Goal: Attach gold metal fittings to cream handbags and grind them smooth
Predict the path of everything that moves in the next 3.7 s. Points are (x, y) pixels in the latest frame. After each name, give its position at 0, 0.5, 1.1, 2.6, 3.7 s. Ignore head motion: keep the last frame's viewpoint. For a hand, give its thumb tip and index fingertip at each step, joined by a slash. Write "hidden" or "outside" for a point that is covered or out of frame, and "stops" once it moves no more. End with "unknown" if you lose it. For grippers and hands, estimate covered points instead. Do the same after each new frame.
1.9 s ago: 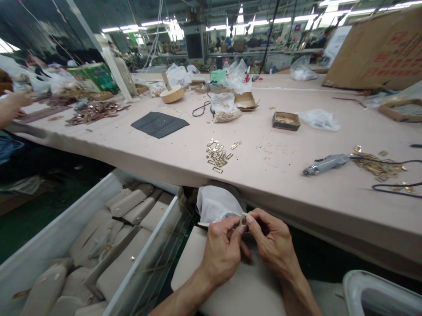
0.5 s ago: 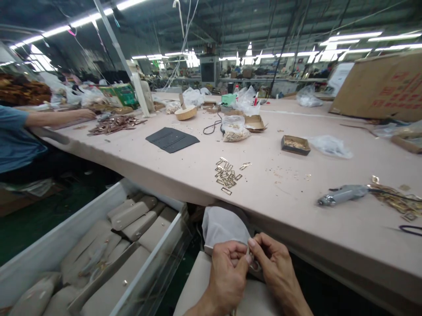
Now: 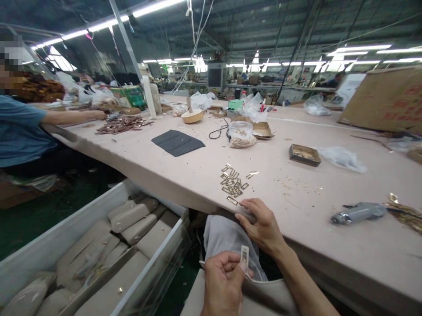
cream handbag: (247, 300) (243, 287) (240, 309) outside outside
gold rectangular metal fitting: (232, 200) (230, 206) (239, 208) (249, 258) (249, 261)
left hand: (248, 260)/(246, 264) (239, 249)/(239, 255) (244, 253)/(241, 258) (248, 264)/(257, 260) (248, 268)/(257, 266)
right hand: (241, 214)/(240, 205) (233, 207)/(231, 204) (241, 211)/(239, 209) (252, 251)/(250, 249) (252, 258)/(252, 256)

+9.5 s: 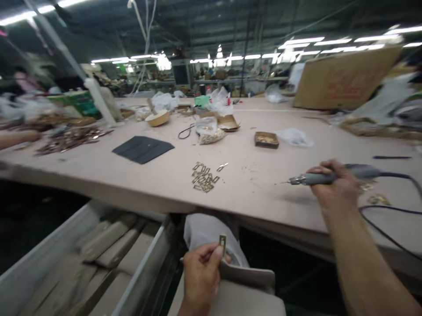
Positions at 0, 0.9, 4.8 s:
cream handbag: (237, 297) outside hidden
grey corded rotary tool: hidden (257, 232) (315, 165)
gold rectangular metal fitting: (222, 243) (214, 252) hidden
left hand: (225, 247)/(227, 253) (215, 255)/(220, 260) unknown

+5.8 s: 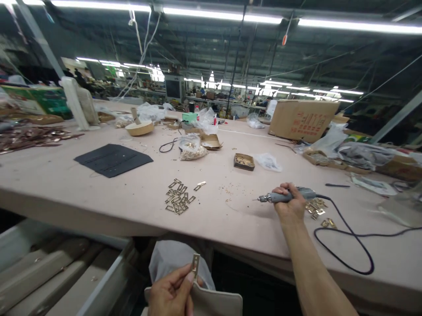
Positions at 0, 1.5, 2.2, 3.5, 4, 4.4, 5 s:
cream handbag: (201, 305) outside outside outside outside outside outside
grey corded rotary tool: (288, 196) (225, 252) (226, 253) (223, 255) (219, 255) (205, 257) (199, 273)
gold rectangular metal fitting: (195, 263) (185, 274) (186, 273) (186, 276) (186, 279) (184, 282) (183, 290)
left hand: (196, 269)/(197, 266) (186, 282)/(195, 281) (187, 288)/(196, 279) (186, 289)/(195, 281) (187, 290)/(195, 286) (187, 295)/(194, 299) (184, 305)/(195, 304)
right hand: (288, 183)/(291, 188) (222, 248)/(222, 239) (222, 248)/(221, 240) (218, 249)/(218, 241) (205, 252)/(208, 245) (176, 270)/(182, 259) (161, 296)/(169, 288)

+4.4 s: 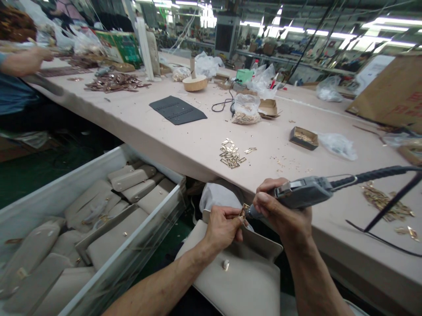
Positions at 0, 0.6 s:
right hand: (260, 196)/(264, 191) (251, 207)/(256, 204)

